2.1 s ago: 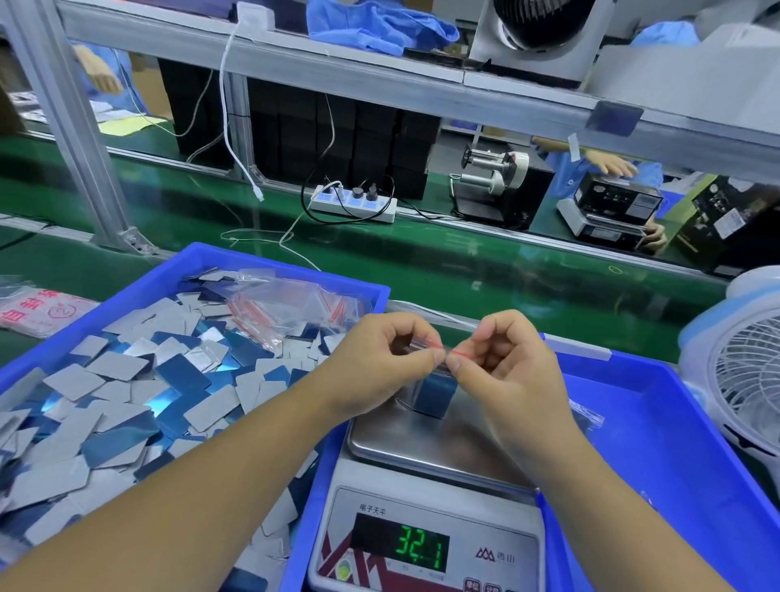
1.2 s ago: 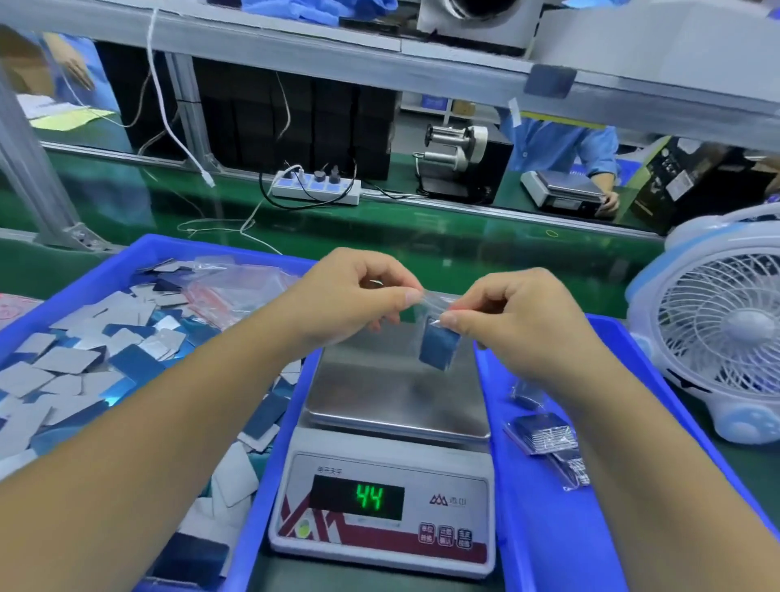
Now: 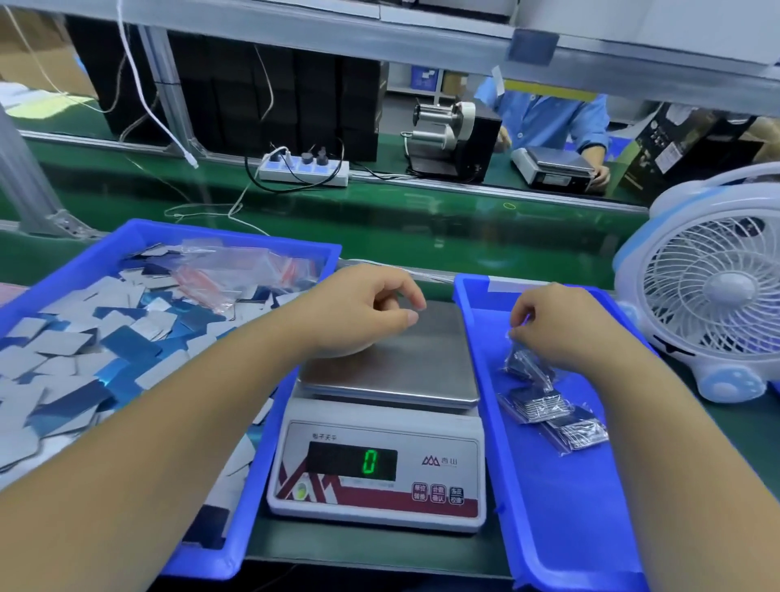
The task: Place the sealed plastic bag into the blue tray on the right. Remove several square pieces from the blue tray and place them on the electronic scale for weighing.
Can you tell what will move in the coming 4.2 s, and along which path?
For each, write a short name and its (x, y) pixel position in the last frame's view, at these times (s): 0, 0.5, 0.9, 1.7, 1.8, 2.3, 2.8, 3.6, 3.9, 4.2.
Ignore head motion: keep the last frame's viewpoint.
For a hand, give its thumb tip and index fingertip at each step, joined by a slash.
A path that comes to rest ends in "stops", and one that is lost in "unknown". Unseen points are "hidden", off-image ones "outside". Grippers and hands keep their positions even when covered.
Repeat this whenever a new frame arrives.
small clear bag filled with square pieces: (528, 364) (504, 355) (482, 347) stops
bunch of blue and white square pieces: hidden hidden hidden hidden hidden (201, 390) (187, 393) (187, 381) (196, 352) (257, 312)
left hand: (413, 312)/(422, 312) (295, 309)/(300, 312) (237, 383)/(247, 349) (243, 349)/(257, 359) (244, 362)/(263, 352) (214, 403)/(243, 356) (211, 395)/(229, 346) (187, 399)/(230, 370) (218, 358)/(259, 336) (266, 316)/(256, 306)
right hand: (517, 328)/(515, 333) (377, 327)/(390, 335) (326, 327)/(334, 340) (330, 336)/(329, 344) (330, 337)/(329, 346) (330, 337)/(329, 346) (330, 339)/(328, 348) (329, 339)/(329, 349) (329, 334)/(327, 343) (335, 324)/(331, 334)

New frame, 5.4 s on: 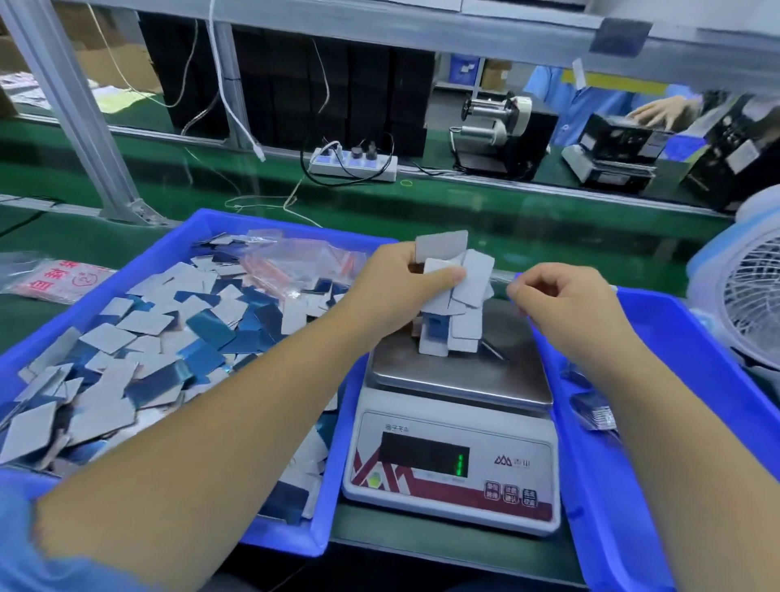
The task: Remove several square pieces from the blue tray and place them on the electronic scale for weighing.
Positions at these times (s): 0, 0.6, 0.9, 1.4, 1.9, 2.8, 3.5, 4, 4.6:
bunch of blue and white square pieces: (451, 297) (439, 336) (439, 336) (439, 336) (437, 339) (439, 341) stops
white square piece: hidden (424, 288) (400, 312) (400, 312) (414, 304) (409, 293) hidden hidden hidden
left hand: (458, 270)/(455, 257) (426, 288)/(398, 308) (401, 268)/(396, 288) (380, 292)/(357, 289) (434, 322)/(420, 302) (393, 278)/(398, 293) (332, 288)/(337, 303) (374, 275)/(381, 287) (454, 322)/(398, 321)
right hand: (513, 287)/(511, 301) (489, 303)/(484, 313) (483, 306)/(480, 317) (473, 307)/(469, 317) (440, 331)/(438, 304) (447, 332)/(447, 322) (463, 313)/(459, 320) (474, 311)/(469, 314) (479, 353)/(502, 335)

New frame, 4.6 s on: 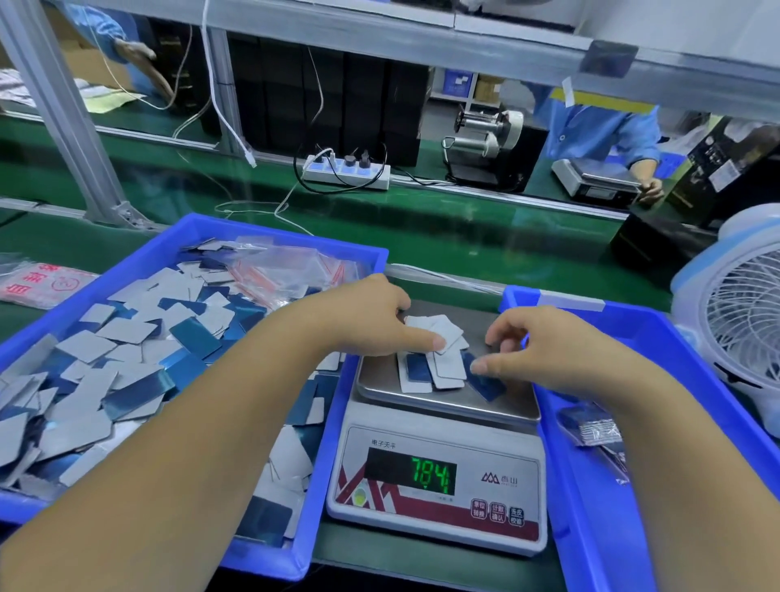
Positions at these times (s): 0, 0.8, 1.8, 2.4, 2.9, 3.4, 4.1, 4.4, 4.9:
bunch of blue and white square pieces: (433, 354) (430, 357) (442, 354) (457, 321) (459, 318) (456, 320) (459, 310) (458, 316) (456, 321)
dark blue square piece: (484, 378) (460, 332) (444, 357) hidden hidden hidden hidden hidden hidden
left hand: (443, 335)/(387, 333) (445, 338)/(416, 305) (440, 383)/(414, 335) (432, 328)/(449, 292) (435, 339)/(468, 295) (445, 338)/(461, 292) (429, 333)/(465, 267) (426, 339)/(473, 268) (437, 308)/(449, 268)
right hand: (468, 367)/(490, 349) (458, 349)/(465, 342) (442, 365)/(450, 334) (447, 331)/(474, 309) (446, 333)/(461, 308) (451, 350)/(453, 307) (441, 337)/(455, 299) (437, 332)/(445, 297) (439, 328)/(454, 317)

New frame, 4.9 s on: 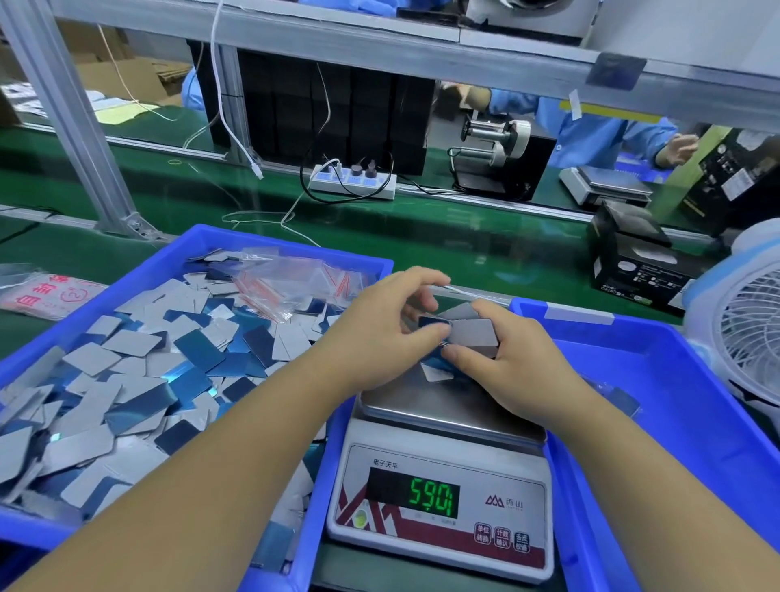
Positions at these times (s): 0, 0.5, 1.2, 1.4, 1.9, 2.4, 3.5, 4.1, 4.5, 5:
bunch of blue and white square pieces: (461, 337) (455, 346) (449, 355) (452, 353) (455, 331) (443, 338) (432, 335) (445, 346) (458, 357) (442, 361)
left hand: (441, 325)/(453, 284) (385, 309)/(394, 310) (406, 338)/(444, 332) (448, 365)/(452, 326) (435, 349)/(436, 337) (435, 356)/(437, 333) (433, 353)/(435, 328) (424, 362)/(443, 318) (436, 352)/(465, 298) (429, 350)/(462, 299)
right hand: (443, 345)/(458, 333) (450, 341)/(449, 338) (448, 338)/(442, 334) (448, 340)/(438, 334) (448, 334)/(455, 315) (447, 342)/(444, 330) (476, 348)/(440, 298) (444, 359)/(432, 320) (438, 363)/(418, 344) (433, 369)/(446, 348)

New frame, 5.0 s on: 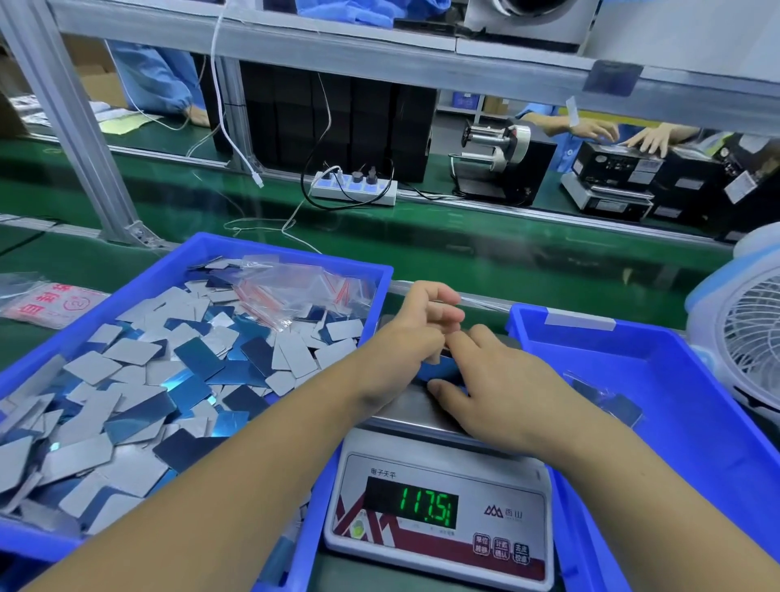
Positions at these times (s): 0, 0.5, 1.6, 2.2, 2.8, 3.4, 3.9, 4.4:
bunch of blue and white square pieces: (440, 369) (442, 363) (455, 361) (453, 359) (455, 356) (464, 359) (444, 363) (446, 360)
left hand: (426, 358)/(459, 306) (438, 337)/(432, 327) (452, 325)/(466, 303) (417, 344)/(458, 310) (436, 349)/(475, 311) (447, 358)/(480, 311) (365, 297)/(381, 270) (351, 292)/(361, 277)
right hand: (431, 376)/(445, 355) (443, 373)/(451, 368) (433, 370)/(424, 339) (449, 364)/(428, 342) (452, 364)/(442, 343) (459, 365)/(440, 345) (458, 354)/(449, 350) (499, 315)/(485, 312)

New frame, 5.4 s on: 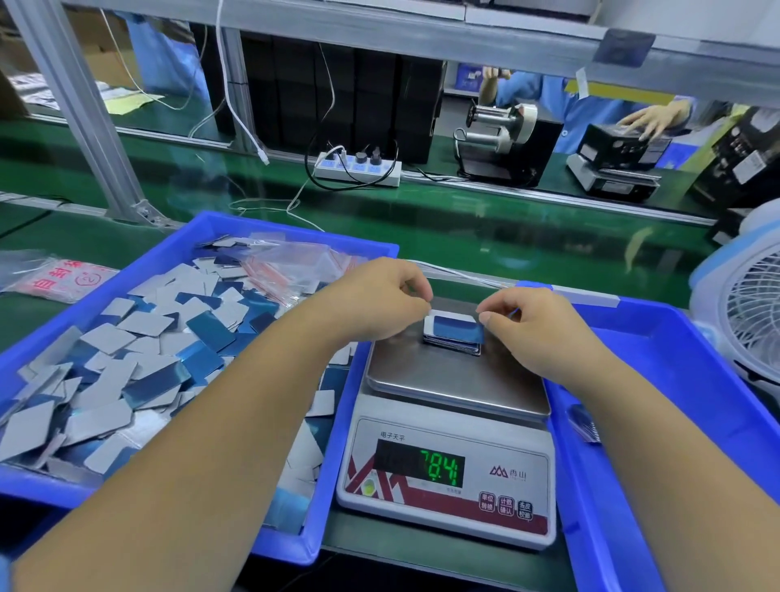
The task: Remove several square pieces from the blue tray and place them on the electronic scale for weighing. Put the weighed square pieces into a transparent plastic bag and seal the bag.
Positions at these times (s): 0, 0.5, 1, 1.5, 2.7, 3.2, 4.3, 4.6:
small clear zip bag: hidden hidden (313, 261) (325, 260) (449, 249) (404, 238) (425, 281) (429, 280)
left hand: (421, 300)/(428, 302) (276, 269)/(283, 255) (280, 267)/(302, 259) (300, 235)/(312, 243) (469, 299)/(475, 295) (433, 262)/(413, 283) (443, 306)/(440, 325) (446, 304)/(439, 322)
right hand: (484, 311)/(477, 318) (486, 306)/(472, 313) (484, 308)/(473, 318) (490, 301)/(475, 309) (475, 282)/(463, 282) (453, 301)/(461, 315) (463, 319)/(451, 318) (460, 299)/(457, 309)

